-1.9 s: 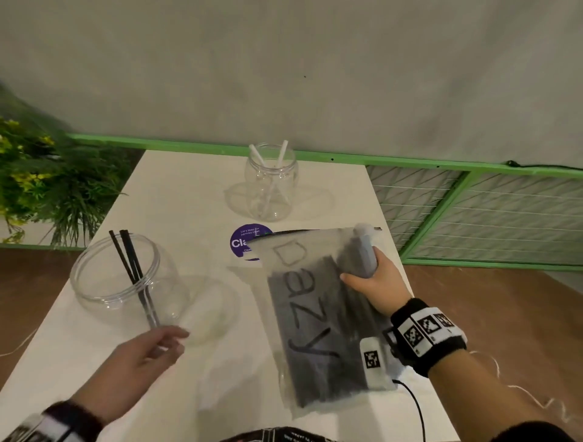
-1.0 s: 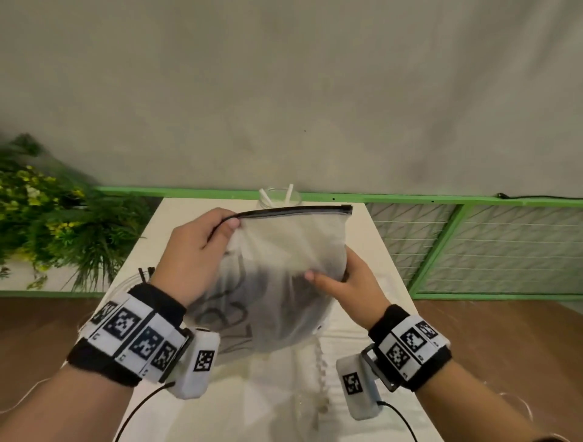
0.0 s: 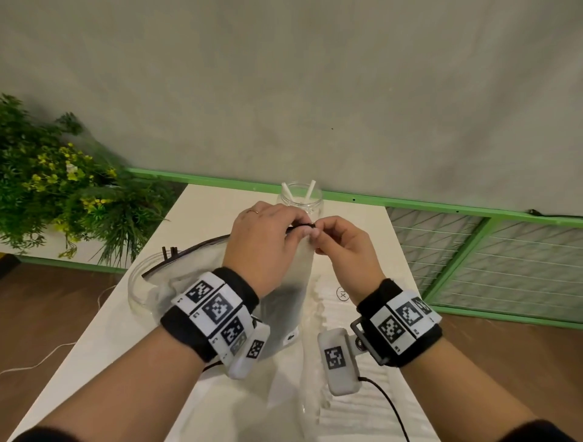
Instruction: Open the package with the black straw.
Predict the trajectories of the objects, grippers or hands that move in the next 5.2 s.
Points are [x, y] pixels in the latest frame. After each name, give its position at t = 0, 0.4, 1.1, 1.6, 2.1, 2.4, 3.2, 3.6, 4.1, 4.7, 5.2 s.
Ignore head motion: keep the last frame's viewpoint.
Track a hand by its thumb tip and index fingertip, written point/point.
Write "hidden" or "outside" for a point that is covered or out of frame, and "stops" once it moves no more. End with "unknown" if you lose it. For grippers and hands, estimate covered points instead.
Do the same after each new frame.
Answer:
frosted zip bag: [273, 301] [272, 285] [269, 287] [277, 290] [274, 302] [266, 310] [268, 317] [274, 320] [270, 329] [252, 338] [232, 342]
bundle of black straws: [278, 314] [287, 307] [265, 306] [278, 308] [274, 308] [255, 269] [261, 274] [268, 281] [265, 297] [254, 297] [246, 295]
left hand: [310, 224]/[309, 224] [191, 223]/[194, 222] [225, 240]/[225, 229] [267, 234]/[259, 251] [272, 241]/[270, 236] [275, 276]/[260, 226] [277, 293]/[256, 237] [276, 302]/[258, 237] [271, 307]/[257, 274] [251, 309]/[242, 278] [235, 296]/[228, 279]
right hand: [312, 231]/[312, 233] [355, 218]/[354, 218] [333, 223]/[334, 224] [341, 225]/[340, 226] [305, 262]/[304, 250] [294, 273]/[294, 275] [321, 288]/[297, 299] [334, 284]/[302, 258] [308, 291]/[297, 286] [265, 326]/[266, 273] [240, 318]/[249, 285]

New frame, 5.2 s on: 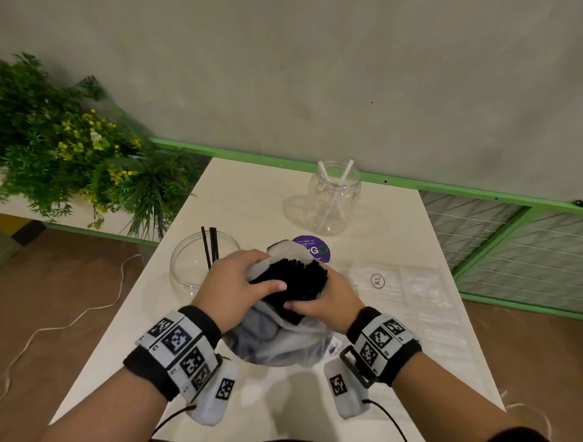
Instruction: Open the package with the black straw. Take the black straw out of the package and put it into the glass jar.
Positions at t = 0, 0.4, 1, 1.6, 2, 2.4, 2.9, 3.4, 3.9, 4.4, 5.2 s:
frosted zip bag: [281, 330] [256, 330] [242, 328] [232, 334] [238, 344] [243, 349] [240, 353] [239, 345] [253, 326] [242, 331] [262, 331]
bundle of black straws: [293, 283] [277, 286] [267, 288] [252, 295] [266, 300] [271, 304] [270, 299] [261, 296] [291, 279] [274, 279] [279, 281]
left hand: [285, 284]/[276, 266] [258, 274]/[254, 268] [236, 265]/[248, 262] [218, 272]/[244, 257] [237, 279]/[260, 258] [243, 283]/[258, 272] [260, 335]/[267, 267] [232, 310]/[251, 273] [225, 298]/[252, 287] [237, 323]/[246, 301] [236, 329]/[237, 318]
right hand: [286, 306]/[293, 272] [284, 299]/[285, 278] [271, 305]/[290, 259] [252, 327]/[269, 278] [257, 322]/[279, 263] [259, 326]/[288, 280] [255, 329]/[281, 269] [257, 327]/[266, 299] [290, 299]/[300, 282] [254, 338]/[266, 302] [294, 306]/[296, 293]

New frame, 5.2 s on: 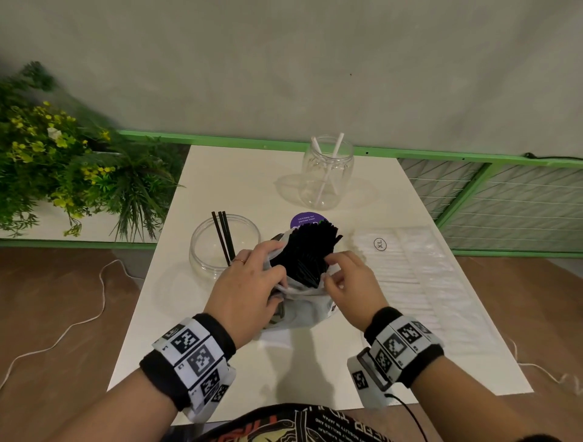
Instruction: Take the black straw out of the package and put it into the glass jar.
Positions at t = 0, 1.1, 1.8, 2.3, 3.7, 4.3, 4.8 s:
frosted zip bag: [301, 301] [303, 300] [302, 300] [290, 302] [308, 299] [290, 299] [284, 302]
bundle of black straws: [308, 252] [310, 252] [310, 253] [309, 250] [327, 251] [318, 246] [319, 250]
left hand: [278, 303]/[280, 292] [277, 300]/[279, 290] [277, 301]/[280, 289] [269, 302]/[272, 293] [292, 286]/[279, 274] [272, 284]/[286, 251] [282, 262]/[272, 262]
right hand: [324, 274]/[321, 263] [329, 244]/[340, 223] [340, 229]/[333, 226] [299, 288]/[306, 260] [350, 259]/[346, 254] [310, 286]/[308, 264] [314, 291]/[309, 291]

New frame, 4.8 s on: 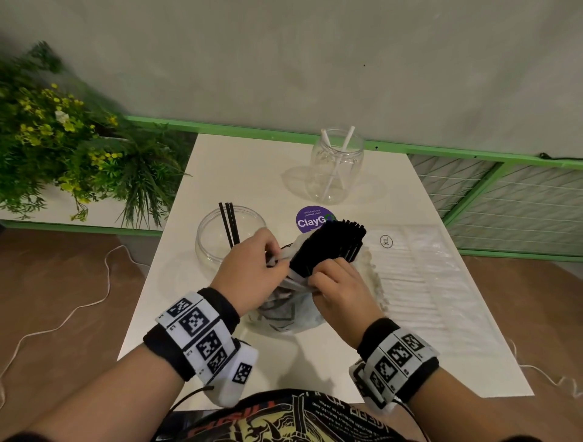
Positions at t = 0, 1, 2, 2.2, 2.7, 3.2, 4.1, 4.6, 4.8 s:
frosted zip bag: [290, 296] [279, 298] [298, 297] [296, 302] [281, 304] [277, 307] [308, 293] [311, 296] [310, 297]
bundle of black straws: [326, 246] [314, 241] [319, 249] [311, 251] [313, 239] [310, 247] [332, 244] stops
left hand: [289, 257]/[279, 256] [284, 244]/[290, 218] [272, 249]/[287, 242] [271, 251]/[286, 245] [274, 253]/[289, 245] [274, 257]/[288, 245] [269, 251]/[294, 245] [279, 266]/[294, 269] [274, 257]/[292, 248]
right hand: [320, 286]/[314, 286] [285, 286]/[290, 270] [347, 248]/[338, 225] [335, 257]/[328, 228] [303, 272]/[295, 259] [288, 302]/[285, 269] [338, 255]/[349, 245] [349, 249]/[363, 224] [352, 243]/[359, 237]

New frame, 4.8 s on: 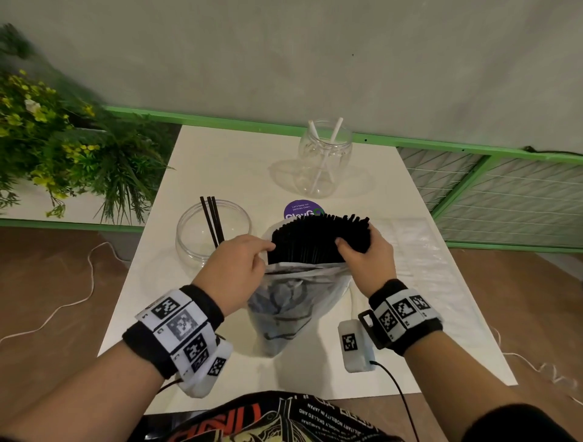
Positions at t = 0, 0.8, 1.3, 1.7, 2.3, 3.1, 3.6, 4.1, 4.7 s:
frosted zip bag: [296, 293] [309, 296] [310, 288] [308, 284] [313, 283] [292, 281] [292, 286] [297, 287] [304, 284]
bundle of black straws: [317, 242] [334, 252] [337, 246] [336, 247] [335, 243] [326, 236] [318, 237] stops
left hand: [258, 253]/[277, 243] [301, 293]/[290, 255] [286, 276]/[272, 251] [293, 255]/[277, 258] [312, 290]/[292, 247] [285, 273]/[281, 247] [295, 266]/[275, 240] [286, 274]/[292, 240] [282, 270]/[288, 236]
right hand: [338, 237]/[346, 231] [360, 247]/[364, 240] [355, 247]/[362, 244] [354, 251]/[362, 248] [350, 242]/[360, 230] [315, 286]/[315, 271] [315, 291]/[308, 274] [308, 274]/[309, 250] [320, 256]/[322, 248]

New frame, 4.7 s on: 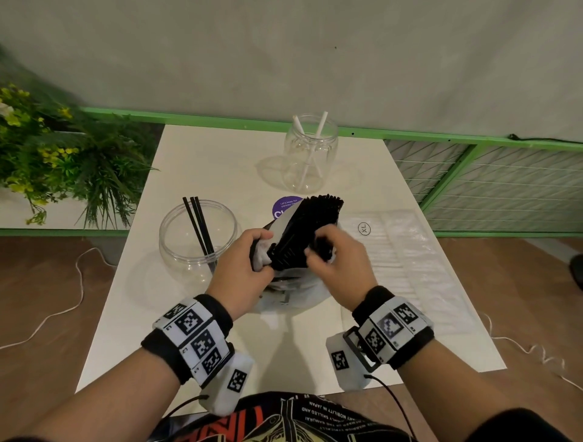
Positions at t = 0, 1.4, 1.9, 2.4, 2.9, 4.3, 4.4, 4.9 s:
frosted zip bag: [291, 281] [271, 289] [289, 282] [273, 285] [283, 289] [289, 284] [290, 284] [296, 294]
bundle of black straws: [307, 232] [303, 229] [296, 234] [301, 228] [295, 234] [314, 230] [313, 231] [319, 238]
left hand: [269, 268]/[273, 234] [268, 268]/[272, 240] [258, 270]/[259, 232] [268, 271]/[269, 228] [281, 272]/[265, 238] [278, 266]/[280, 249] [277, 261]/[270, 247] [285, 272]/[297, 249]
right hand: [306, 252]/[309, 244] [276, 269]/[284, 255] [327, 231]/[342, 200] [278, 301]/[278, 266] [300, 297]/[310, 276] [308, 266]/[311, 252] [311, 261]/[315, 250] [330, 248]/[358, 218]

